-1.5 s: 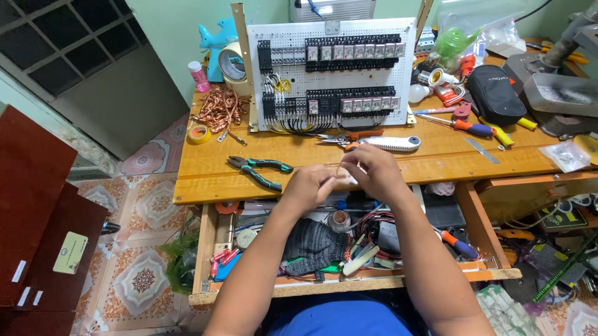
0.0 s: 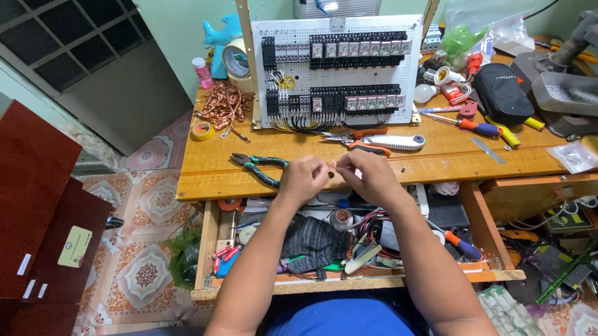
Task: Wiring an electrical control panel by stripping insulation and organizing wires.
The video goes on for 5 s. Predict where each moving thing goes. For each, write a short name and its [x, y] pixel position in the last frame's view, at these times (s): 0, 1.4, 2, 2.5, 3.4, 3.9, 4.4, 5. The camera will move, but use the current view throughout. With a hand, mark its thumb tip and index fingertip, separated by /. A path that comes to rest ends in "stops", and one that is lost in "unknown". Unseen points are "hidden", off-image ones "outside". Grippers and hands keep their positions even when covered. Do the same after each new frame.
left hand: [325, 170]/[322, 174] [332, 168]/[335, 163] [322, 156]/[323, 150] [341, 180]/[342, 179] [336, 177]/[342, 167] [326, 163]/[330, 157] [337, 175]/[342, 173] [328, 163]/[331, 158]

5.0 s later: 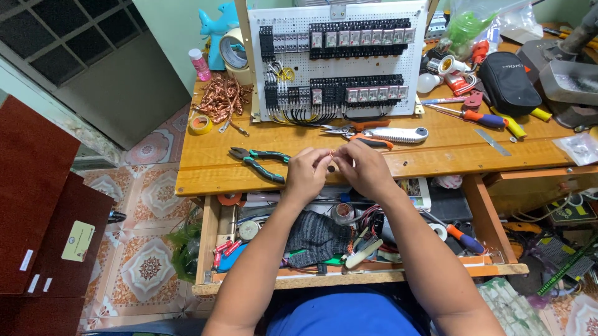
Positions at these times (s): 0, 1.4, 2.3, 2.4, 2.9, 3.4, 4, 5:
small twisted copper wire piece: [332, 153] [333, 152] [338, 154] [340, 152] [334, 159] [341, 157] [337, 158] [309, 119]
left hand: [328, 156]/[331, 151] [335, 159]/[331, 153] [334, 157]/[339, 155] [339, 160]/[339, 154] [334, 158]/[339, 164] [339, 162]/[342, 156] [338, 160]/[341, 157] [300, 123]/[303, 119]
right hand: [336, 160]/[339, 158] [336, 156]/[337, 149] [337, 157]/[341, 151] [339, 154]/[344, 149] [332, 162]/[335, 149] [339, 158]/[348, 156] [333, 161]/[337, 152] [397, 111]/[399, 96]

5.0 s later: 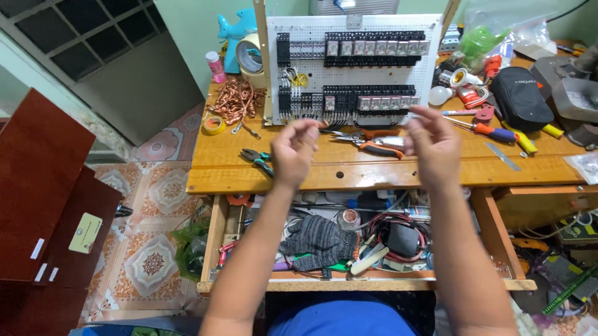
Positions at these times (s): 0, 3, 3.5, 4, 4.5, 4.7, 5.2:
twisted copper cable with ring terminal: [244, 113] [244, 113] [245, 104] [245, 94] [245, 113] [245, 113] hidden
left hand: [313, 128]/[317, 125] [247, 121]/[244, 88] [244, 109]/[242, 90] [243, 98]/[239, 82] [219, 65]/[223, 58] [210, 62]/[214, 84] [132, 299]/[135, 301]

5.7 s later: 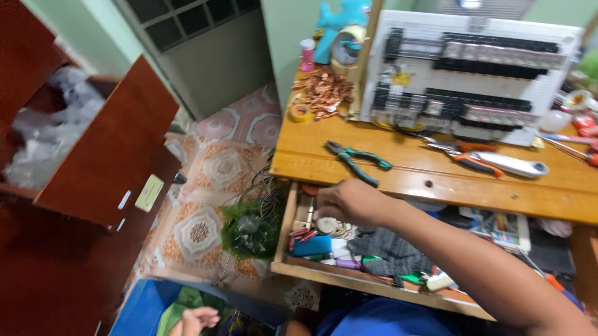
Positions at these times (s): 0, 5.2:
right hand: [314, 219]/[323, 214] [232, 316]/[225, 312]

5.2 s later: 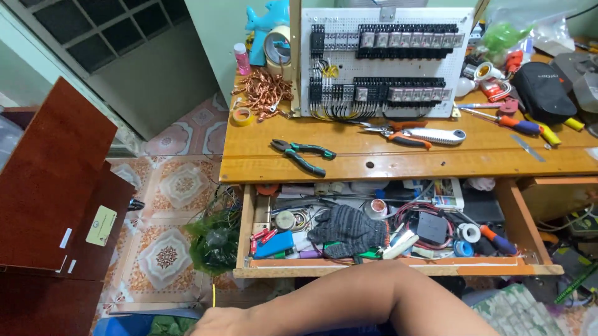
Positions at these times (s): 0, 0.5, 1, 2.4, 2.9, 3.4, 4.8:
long yellow wire: [214, 295] [178, 321] [260, 210] hidden hidden [457, 169] [487, 167]
green wire: hidden hidden [80, 289] [98, 282] [105, 294] [218, 202] [469, 216]
right hand: outside [243, 283]/[220, 287] [436, 126]/[423, 122] unknown

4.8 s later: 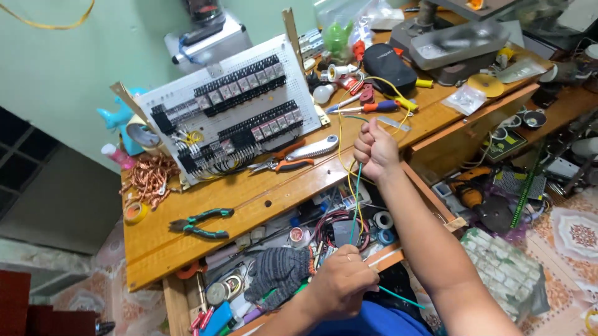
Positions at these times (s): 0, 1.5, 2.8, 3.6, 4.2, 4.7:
green wire: [356, 213] [314, 193] [289, 190] [283, 198] [255, 191] [258, 191]
left hand: [371, 278]/[371, 286] [308, 210]/[302, 199] [282, 202]/[286, 197] [284, 198]/[285, 194] [258, 197]/[266, 197] [261, 199]/[264, 188]
right hand: [373, 118]/[367, 129] [310, 165]/[304, 168] [288, 186]/[291, 168] [281, 196]/[282, 189] [290, 173]/[296, 175] [302, 169]/[303, 157]

